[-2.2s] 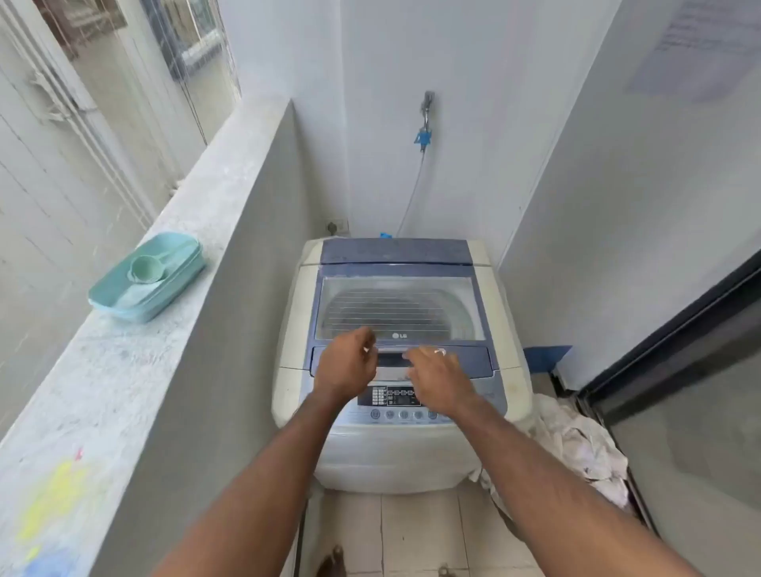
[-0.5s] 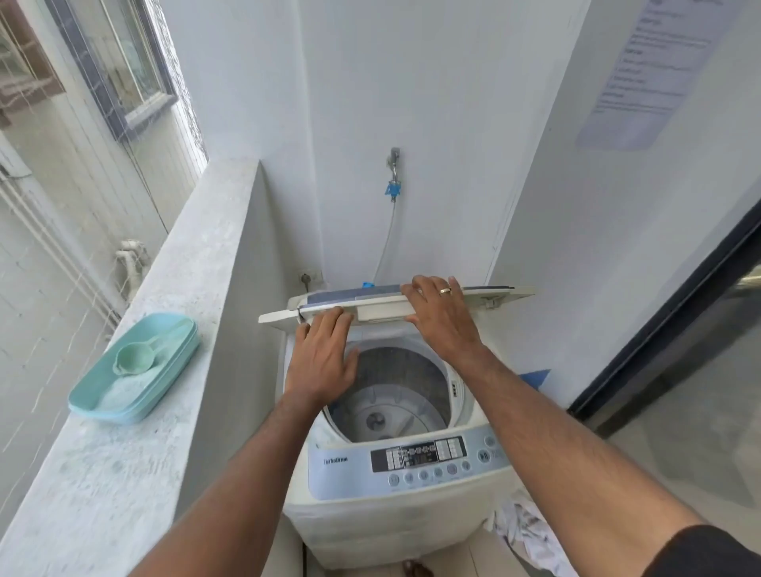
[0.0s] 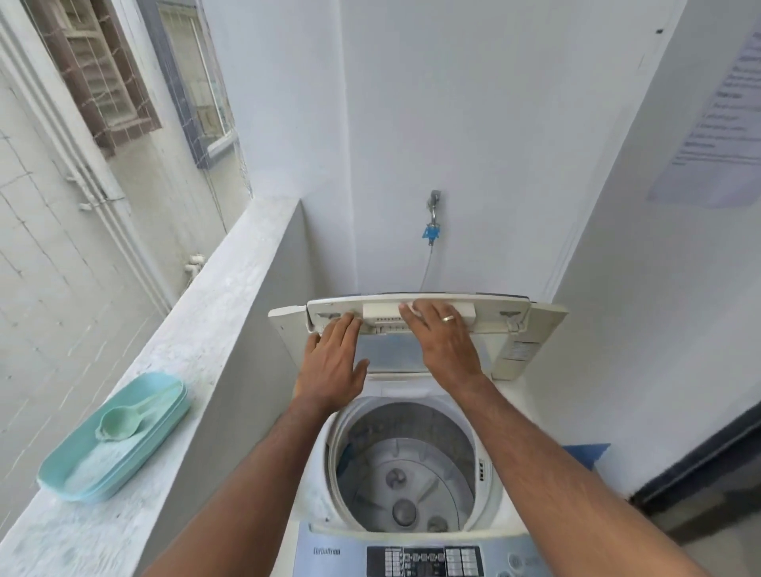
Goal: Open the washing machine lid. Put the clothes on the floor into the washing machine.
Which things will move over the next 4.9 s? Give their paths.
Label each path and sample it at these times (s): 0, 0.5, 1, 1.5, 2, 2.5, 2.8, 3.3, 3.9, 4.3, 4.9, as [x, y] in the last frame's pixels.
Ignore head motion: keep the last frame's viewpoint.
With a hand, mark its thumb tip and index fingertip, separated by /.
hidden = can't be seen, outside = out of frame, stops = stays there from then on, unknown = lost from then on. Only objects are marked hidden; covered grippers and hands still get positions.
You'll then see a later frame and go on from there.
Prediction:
washing machine lid with clear window: [410, 339] [407, 323] [405, 324] [396, 306] stops
left hand: [366, 358]/[355, 319] [373, 318]/[366, 279] [377, 312]/[374, 285] [416, 368]/[414, 357] [502, 497]/[496, 492] outside outside outside outside outside outside
right hand: [435, 333]/[410, 304] [422, 294]/[405, 257] [422, 303]/[406, 256] [473, 394]/[457, 369] [577, 554]/[560, 529] outside outside outside outside outside outside

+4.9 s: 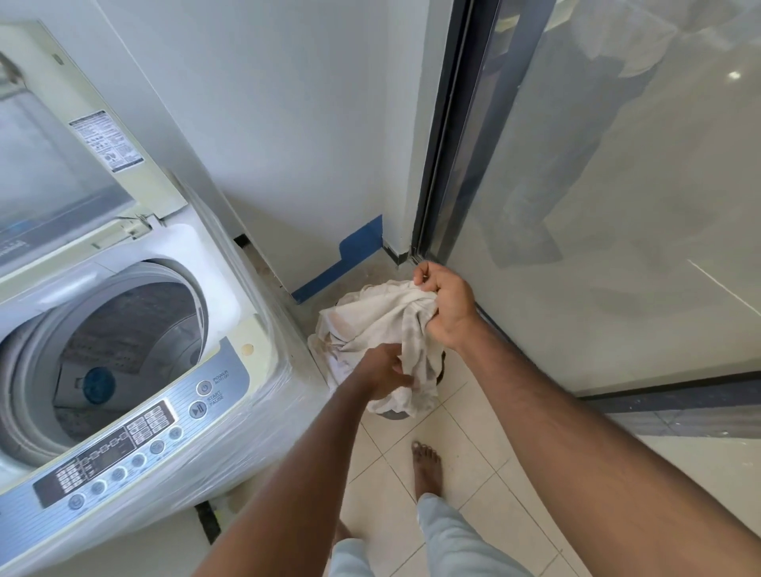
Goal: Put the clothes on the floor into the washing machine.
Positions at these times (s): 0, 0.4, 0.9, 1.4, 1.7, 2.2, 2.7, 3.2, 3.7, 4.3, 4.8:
white and beige patterned cloth: [378, 333] [368, 348] [341, 349] [346, 348] [338, 342] [344, 361] [336, 360] [310, 334] [266, 293] [151, 273] [230, 356]
left hand: [414, 381]/[410, 358] [330, 287]/[342, 290] [337, 347]/[333, 301] [292, 355]/[304, 343] [289, 384]/[308, 366] [317, 380]/[322, 322] [288, 293]/[303, 290] [280, 266]/[247, 197] [221, 230]/[204, 203] [219, 363]/[187, 333] [178, 359]/[156, 312]
right hand: [421, 295]/[420, 286] [390, 340]/[383, 293] [353, 294]/[347, 299] [412, 309]/[401, 312] [350, 321]/[354, 318] [340, 289]/[326, 282] [336, 312]/[334, 262] [274, 223]/[273, 216] [276, 329]/[314, 218] [145, 289]/[142, 251] [252, 289]/[249, 266]

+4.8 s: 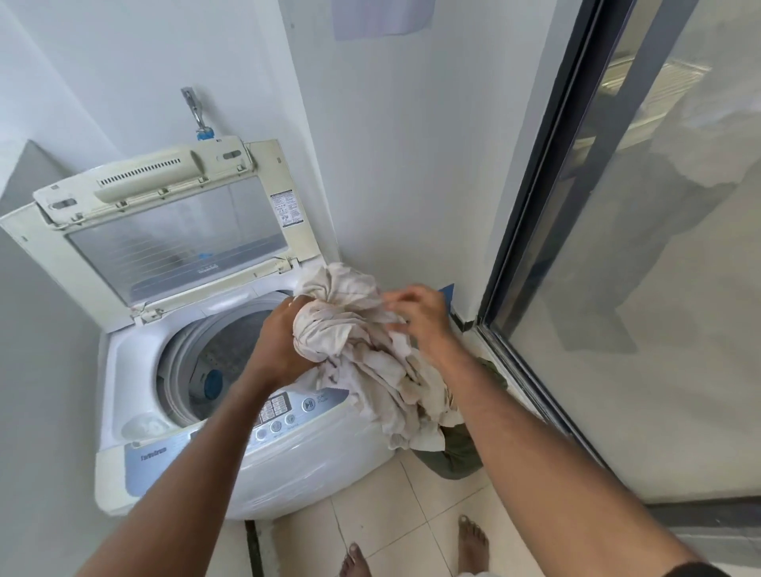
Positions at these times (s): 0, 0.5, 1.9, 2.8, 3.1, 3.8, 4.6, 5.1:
white and beige patterned cloth: [369, 351] [333, 361] [309, 314] [260, 362] [209, 401] [128, 418] [159, 447] [166, 470]
left hand: [339, 345]/[325, 315] [317, 349]/[296, 318] [269, 298]/[256, 251] [247, 374]/[237, 322] [146, 472]/[141, 409] [27, 497]/[15, 435] [95, 466]/[84, 417] [87, 481]/[83, 461]
right hand: [381, 312]/[381, 297] [300, 324]/[289, 317] [380, 352]/[400, 304] [196, 371]/[196, 310] [233, 387]/[226, 319] [154, 275]/[126, 250] [175, 375]/[170, 360] [193, 424]/[165, 387]

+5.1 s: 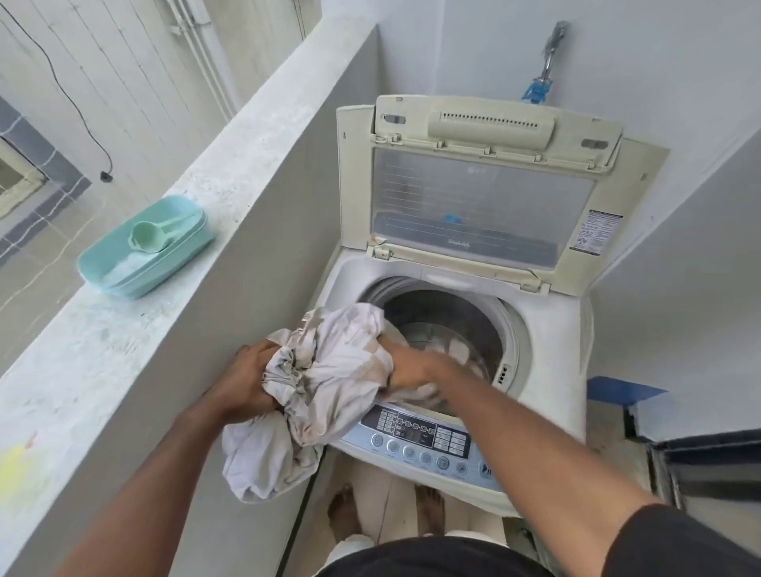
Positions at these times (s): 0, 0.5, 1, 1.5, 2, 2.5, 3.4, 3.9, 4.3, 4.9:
white and beige patterned cloth: [319, 387] [344, 370] [331, 378] [364, 372] [405, 343] [428, 367] [446, 364] stops
left hand: [291, 400]/[292, 371] [296, 355]/[288, 320] [280, 386]/[280, 321] [300, 401]/[311, 338] [332, 383]/[322, 348] [382, 355]/[376, 346] [574, 421]/[564, 420] [679, 550]/[659, 545] [652, 536]/[634, 535] [591, 477]/[585, 479]
right hand: [379, 401]/[369, 339] [458, 350]/[450, 311] [394, 324]/[388, 323] [448, 370]/[445, 351] [444, 309]/[443, 303] [464, 355]/[463, 352] [620, 447]/[613, 448] outside outside [622, 485]/[617, 485]

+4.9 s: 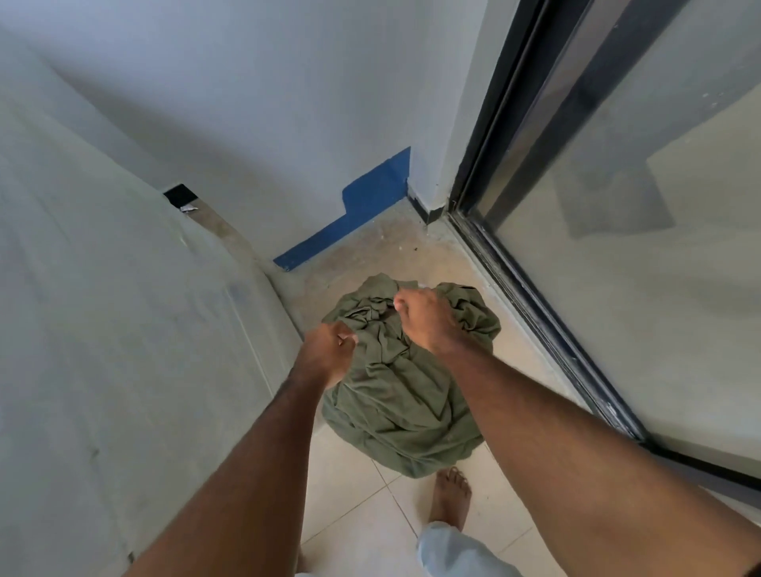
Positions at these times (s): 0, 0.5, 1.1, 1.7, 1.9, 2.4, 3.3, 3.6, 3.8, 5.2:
olive green cloth: [404, 381] [404, 381] [396, 380] [402, 371] [404, 370] [394, 406] hidden hidden hidden hidden
left hand: [352, 334]/[353, 340] [349, 336]/[353, 338] [356, 354]/[362, 353] [396, 424]/[386, 389] [405, 393]/[378, 347] [322, 317]/[340, 291] unknown
right hand: [399, 302]/[397, 305] [379, 282]/[374, 286] [418, 321]/[409, 312] [458, 332]/[446, 336] [461, 288]/[453, 281] [420, 435]/[449, 383] unknown

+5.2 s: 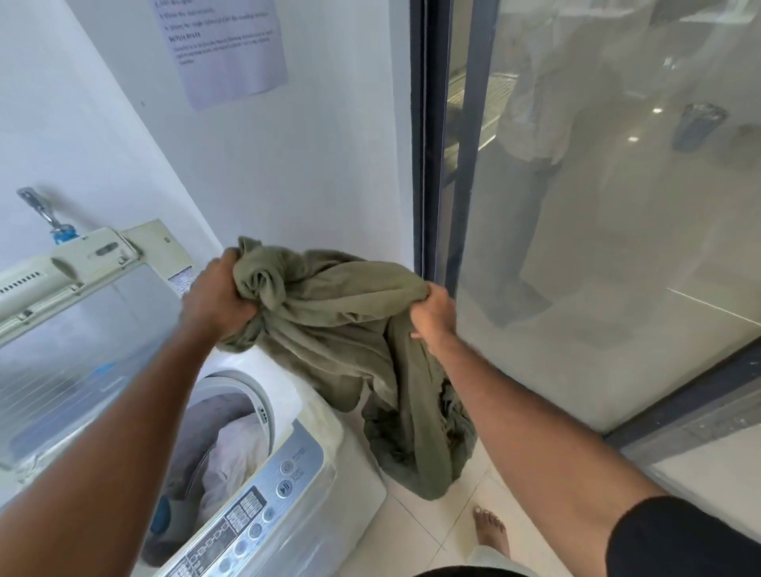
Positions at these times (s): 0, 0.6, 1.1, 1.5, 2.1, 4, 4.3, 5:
olive green cloth: [363, 333] [369, 367] [303, 313] [333, 334] [329, 357] hidden outside outside
left hand: [262, 298]/[244, 270] [324, 300]/[320, 293] [248, 271]/[235, 243] [247, 311]/[221, 290] [288, 302]/[262, 300] unknown
right hand: [415, 296]/[408, 291] [322, 313]/[315, 279] [357, 393]/[382, 346] [392, 283]/[383, 282] [329, 326]/[321, 297] unknown

